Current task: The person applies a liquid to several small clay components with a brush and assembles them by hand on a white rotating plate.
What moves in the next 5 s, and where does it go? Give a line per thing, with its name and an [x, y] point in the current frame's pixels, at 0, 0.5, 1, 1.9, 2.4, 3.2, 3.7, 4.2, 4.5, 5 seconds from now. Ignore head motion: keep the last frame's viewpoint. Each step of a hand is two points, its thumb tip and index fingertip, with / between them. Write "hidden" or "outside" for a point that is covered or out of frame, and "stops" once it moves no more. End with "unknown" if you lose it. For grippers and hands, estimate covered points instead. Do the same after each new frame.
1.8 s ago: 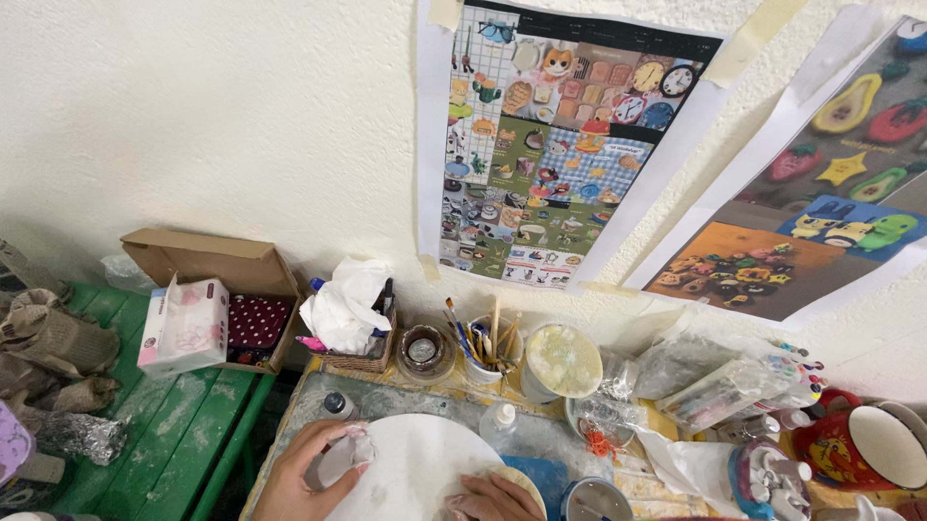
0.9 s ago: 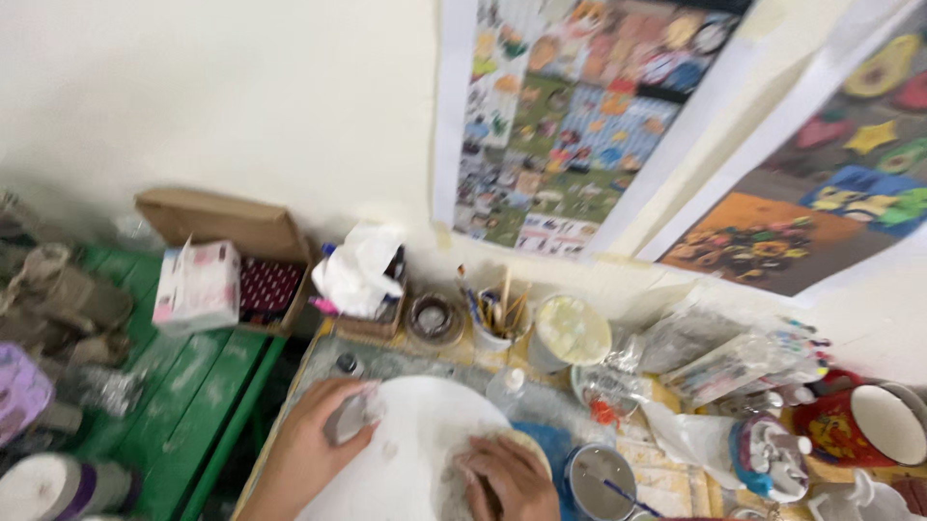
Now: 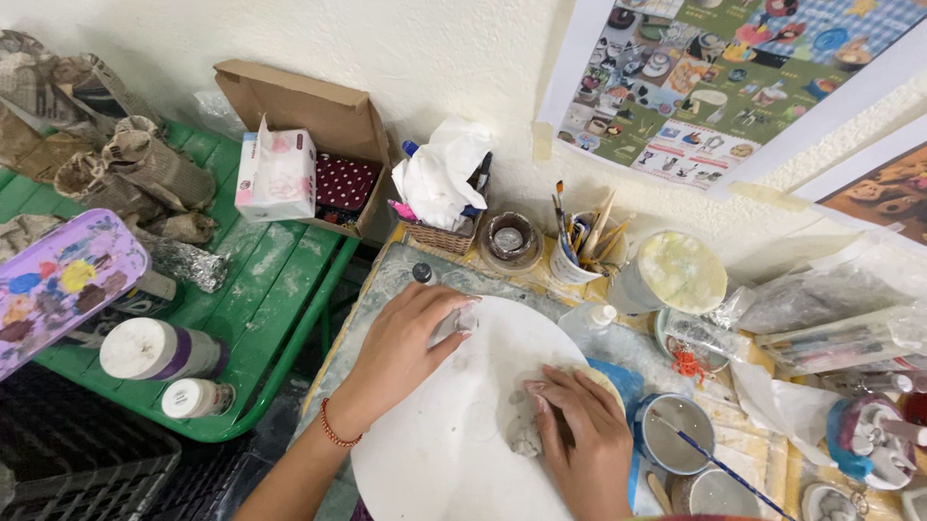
small rounded grey clay piece: hidden [403, 366] [403, 359] [407, 355] [442, 352] stops
tiny hollow clay cup: hidden hidden hidden hidden outside outside outside outside outside [582, 503]
left hand: [465, 337]/[466, 303] [413, 389]/[389, 323] [408, 377]/[403, 315] [429, 386]/[417, 327] [524, 467]/[552, 422] outside outside outside outside outside/[599, 499]
right hand: [540, 399]/[539, 390] [543, 407]/[543, 391] [543, 408]/[543, 390] [547, 410]/[547, 397] [625, 472]/[625, 468] outside outside outside outside outside/[608, 488]

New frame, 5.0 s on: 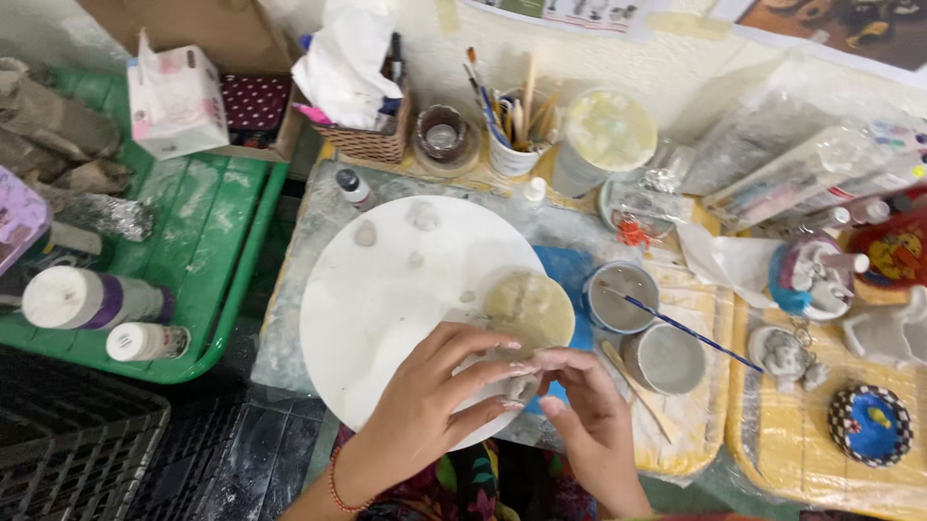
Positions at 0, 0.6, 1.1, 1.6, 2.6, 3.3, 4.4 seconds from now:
tiny hollow clay cup: [523, 382] [511, 346] [540, 284] [494, 247] [482, 238] stops
left hand: [509, 413]/[518, 366] [447, 381]/[442, 314] [454, 377]/[428, 318] [449, 386]/[432, 334] stops
right hand: [543, 400]/[542, 361] [522, 351]/[508, 326] [547, 291]/[536, 265] [494, 263]/[492, 237] [478, 249]/[479, 223] [479, 252]/[482, 220] [478, 256]/[483, 217]

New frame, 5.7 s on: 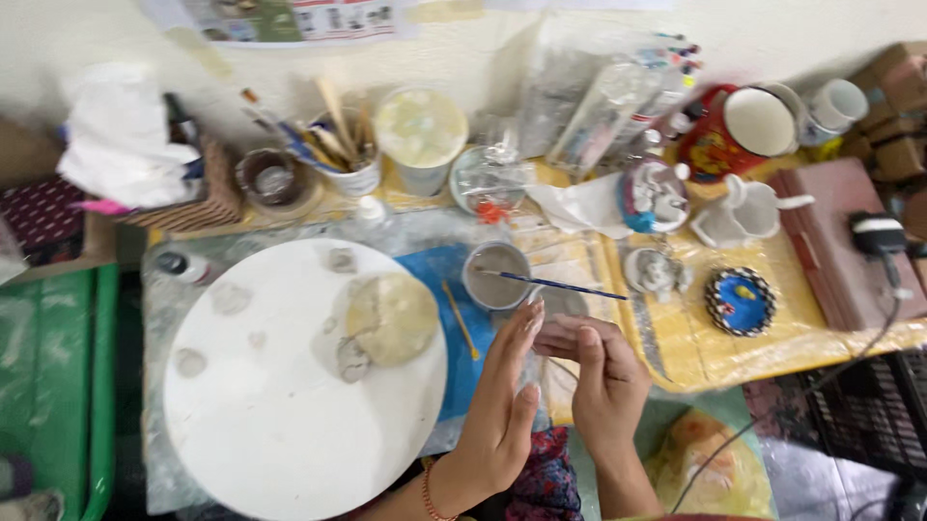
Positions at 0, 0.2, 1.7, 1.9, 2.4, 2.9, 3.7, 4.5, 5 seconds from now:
keyring with round clay charm: hidden hidden hidden hidden hidden hidden [664, 290] [664, 308] [661, 328]
left hand: [537, 383]/[537, 315] [579, 386]/[582, 324] [589, 372]/[590, 324] [587, 372]/[589, 324] [584, 376]/[582, 329] [583, 373]/[583, 328] [581, 374]/[579, 330] stops
right hand: [581, 332]/[566, 321] [685, 317]/[704, 302] [659, 280]/[682, 265] [651, 278]/[667, 268] [628, 294]/[650, 278] [665, 278]/[668, 273] [664, 300]/[677, 278] [678, 333]/[691, 324] [672, 285]/[685, 261]

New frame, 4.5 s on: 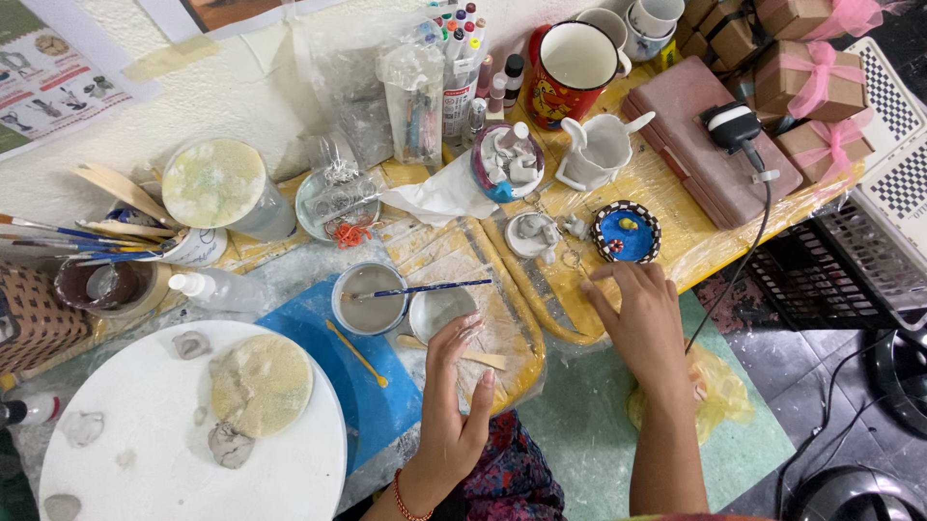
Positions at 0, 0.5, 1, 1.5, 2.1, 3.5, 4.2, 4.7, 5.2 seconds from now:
cracked grey clay lump: [230, 444] [230, 444] [230, 444] [230, 444] [230, 444] hidden [262, 447] stops
round yellow sponge: [262, 385] [262, 385] [262, 385] [262, 385] [262, 385] [372, 437] [368, 422] stops
small whitish sculpted clay piece: [549, 253] [549, 253] [549, 253] [535, 266] [384, 387] [245, 373] [245, 374] [248, 372] [258, 378]
keyring with round clay charm: [575, 265] [573, 284] stops
left hand: [489, 372]/[477, 327] [492, 373]/[482, 330] [494, 373]/[482, 329] [488, 374]/[480, 329] [382, 398]/[388, 363] [370, 507]/[304, 431] [260, 481]/[221, 443] [257, 472]/[213, 443] [256, 470]/[211, 445]
right hand: [590, 288]/[599, 275] [574, 241]/[577, 213] [560, 251]/[554, 220] [543, 285]/[540, 248] [385, 427]/[360, 376] [264, 387]/[248, 361] [265, 385]/[249, 359] [267, 383]/[255, 357] [281, 390]/[264, 364]

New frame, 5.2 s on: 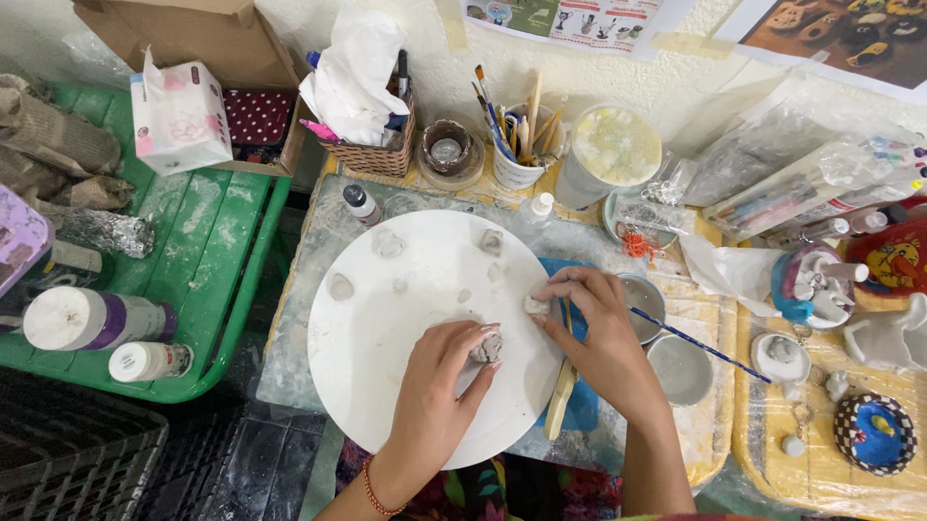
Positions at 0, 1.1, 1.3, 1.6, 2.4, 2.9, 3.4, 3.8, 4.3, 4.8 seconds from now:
cracked grey clay lump: [487, 347] [473, 343] [474, 343] [475, 343] [472, 339] [472, 339] [472, 339] [472, 339] [474, 338] [510, 388]
left hand: [493, 368]/[491, 327] [477, 363]/[478, 327] [478, 363]/[476, 327] [478, 364]/[476, 328] [336, 312]/[303, 260] [339, 297]/[308, 246] [391, 338]/[368, 294] [469, 371]/[459, 314] [477, 365]/[469, 323] [515, 413]/[512, 368]
right hand: [539, 324]/[542, 297] [555, 334]/[562, 302] [539, 312]/[543, 286] [538, 309]/[541, 285] [558, 357]/[569, 326] [553, 357]/[562, 328] [571, 353]/[563, 330] [578, 377]/[554, 346] [577, 364]/[557, 342] [533, 402]/[553, 360]

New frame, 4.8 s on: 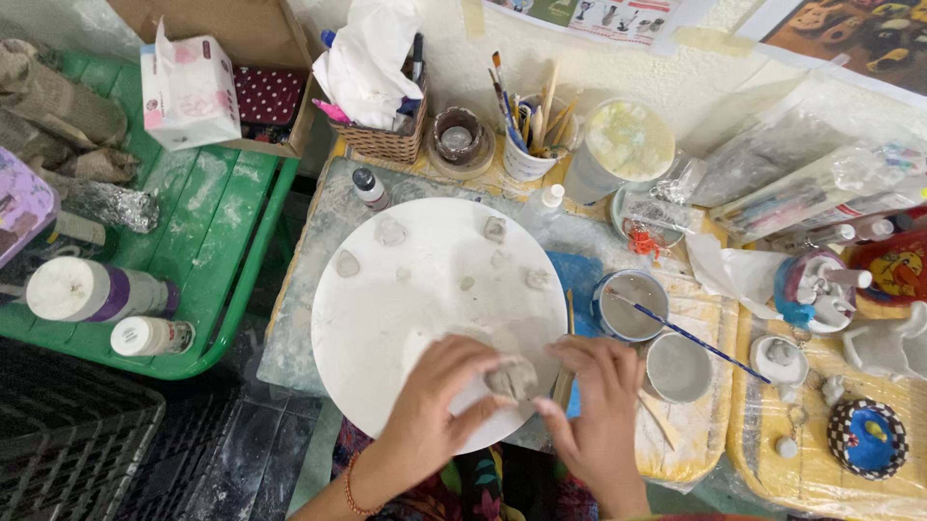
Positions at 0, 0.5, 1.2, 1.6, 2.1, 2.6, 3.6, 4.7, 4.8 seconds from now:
cracked grey clay lump: [511, 381] [530, 400] [526, 365] [521, 344] [500, 345] [476, 302] [512, 366] [457, 294] [454, 300]
left hand: [517, 406]/[516, 361] [521, 378]/[516, 395] [525, 369]/[528, 339] [499, 358]/[506, 305] [483, 321]/[503, 347] [478, 318]/[483, 280] [494, 336]/[498, 346] [474, 306]/[461, 302] [471, 306]/[458, 305]
right hand: [536, 395]/[557, 355] [522, 385]/[535, 392] [508, 373]/[536, 357] [516, 350]/[541, 336] [532, 343]/[544, 340] [552, 310]/[542, 297] [480, 402]/[524, 363] [605, 315]/[577, 352] [622, 314]/[596, 360]

